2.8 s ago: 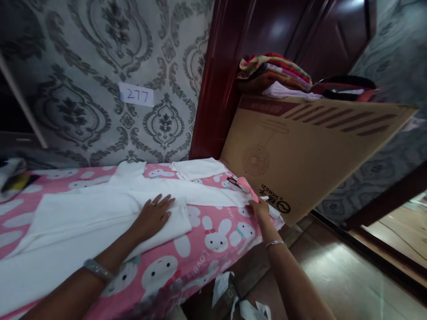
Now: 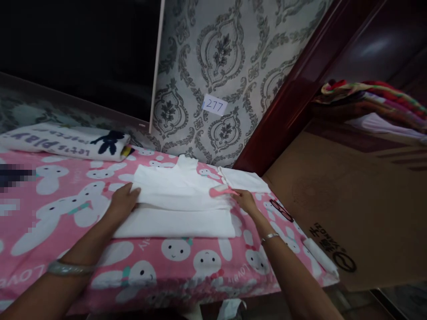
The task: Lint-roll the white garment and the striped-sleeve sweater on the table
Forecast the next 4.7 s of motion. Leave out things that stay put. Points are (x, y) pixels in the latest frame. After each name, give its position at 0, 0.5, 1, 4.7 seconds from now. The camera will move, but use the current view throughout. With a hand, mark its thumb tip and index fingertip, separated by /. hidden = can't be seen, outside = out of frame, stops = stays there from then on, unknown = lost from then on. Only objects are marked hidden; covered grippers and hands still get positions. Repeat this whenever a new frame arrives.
pink lint roller: (222, 191) (237, 193) (252, 194) (184, 182)
left hand: (141, 189)/(141, 191) (144, 176)/(142, 179) unknown

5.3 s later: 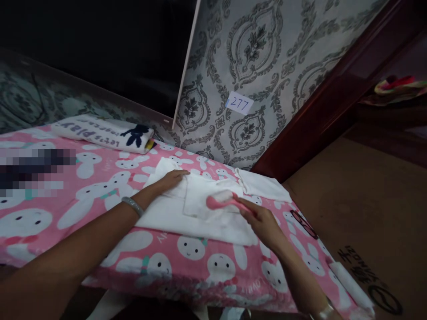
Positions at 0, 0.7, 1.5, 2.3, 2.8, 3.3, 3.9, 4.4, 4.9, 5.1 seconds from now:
pink lint roller: (223, 201) (219, 216) (208, 194) (208, 205) (272, 219) (274, 220) stops
white high-neck garment: (199, 206) (195, 203) (191, 206) (194, 201) (201, 210) (209, 212) (198, 208) (189, 205) stops
left hand: (184, 178)/(189, 174) (183, 181)/(188, 178) (180, 182)/(188, 179) (179, 183)/(187, 179) (172, 171)/(178, 160) (162, 172)/(168, 162) (165, 171)/(171, 169) (168, 174)/(170, 172) (168, 171)/(172, 168) (174, 174)/(172, 175)
right hand: (239, 210)/(232, 197) (236, 220)/(228, 206) (222, 208)/(219, 195) (223, 224)/(219, 208) (281, 233)/(281, 225) (243, 205)/(245, 190) (231, 189)/(225, 185) (206, 213)/(200, 198) (203, 210)/(194, 207) (208, 207)/(202, 203)

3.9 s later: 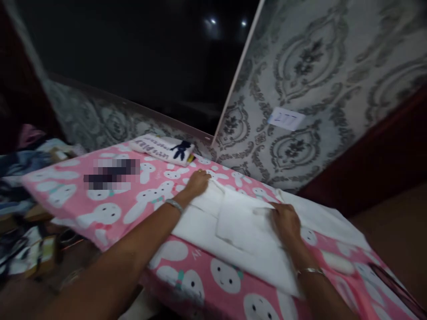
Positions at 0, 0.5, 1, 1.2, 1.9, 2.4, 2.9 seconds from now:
white high-neck garment: (235, 227) (225, 221) (228, 221) stops
left hand: (205, 183)/(210, 181) (206, 186)/(208, 184) (207, 183)/(211, 180) (212, 186)/(210, 186) (214, 185)/(210, 187) (208, 184)/(209, 179) (208, 180)/(211, 177)
right hand: (275, 213)/(267, 206) (245, 236)/(238, 216) (242, 231)/(232, 226) (248, 229)/(240, 222) (241, 239)/(235, 233) (284, 214)/(277, 211) (293, 219)/(285, 212)

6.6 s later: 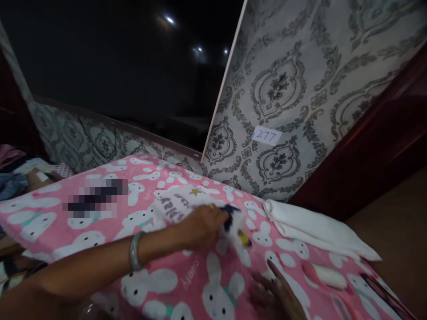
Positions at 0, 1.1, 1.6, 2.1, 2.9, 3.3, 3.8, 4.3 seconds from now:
striped-sleeve zip sweater: (199, 216) (246, 183) (220, 220) (223, 220) (217, 253) (215, 238) (215, 239) (221, 211)
left hand: (217, 232)/(225, 225) (204, 165)/(204, 154) (184, 205)/(181, 204) (199, 206)/(195, 201) (195, 223)/(193, 220) (190, 202)/(188, 192) (205, 192)/(200, 194) (205, 182)/(204, 176)
right hand: (274, 273)/(264, 260) (278, 199)/(276, 189) (261, 248)/(257, 238) (249, 234)/(250, 223) (255, 251)/(249, 244) (262, 238)/(264, 224) (250, 214)/(248, 213) (251, 201)/(254, 195)

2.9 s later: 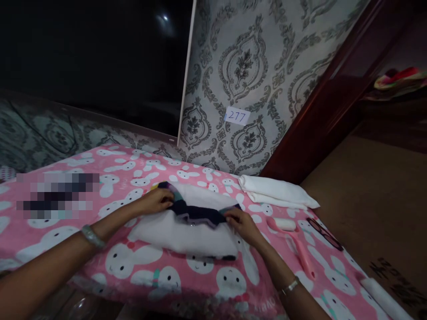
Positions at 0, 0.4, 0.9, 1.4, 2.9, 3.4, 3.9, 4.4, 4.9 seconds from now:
striped-sleeve zip sweater: (192, 220) (192, 212) (192, 218) (196, 198) (192, 227) (192, 222) (191, 218) (187, 219) (192, 224)
left hand: (174, 203)/(172, 201) (168, 186)/(166, 178) (182, 175)/(178, 177) (182, 166)/(180, 160) (167, 216)/(171, 214) unknown
right hand: (227, 215)/(222, 211) (235, 206)/(236, 195) (224, 189)/(223, 188) (226, 178)/(229, 173) (225, 206)/(224, 206) (305, 179)/(310, 178) (296, 173)/(301, 168) (230, 226)/(210, 212) (292, 263)/(278, 248)

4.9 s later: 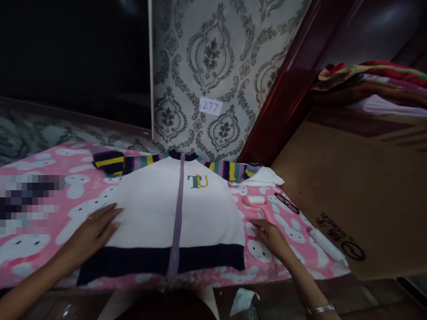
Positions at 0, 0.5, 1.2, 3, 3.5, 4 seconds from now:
pink lint roller: (258, 206) (258, 206) (258, 203) (183, 160) (176, 180) (157, 159)
left hand: (117, 222)/(125, 209) (104, 227)/(105, 208) (141, 223)/(145, 205) (150, 234)/(156, 213) (146, 236)/(153, 214) (150, 232)/(157, 210)
right hand: (259, 229)/(249, 220) (238, 232)/(240, 219) (265, 221)/(268, 209) (190, 162)/(187, 158) (188, 175)/(182, 169) (169, 158)/(163, 154)

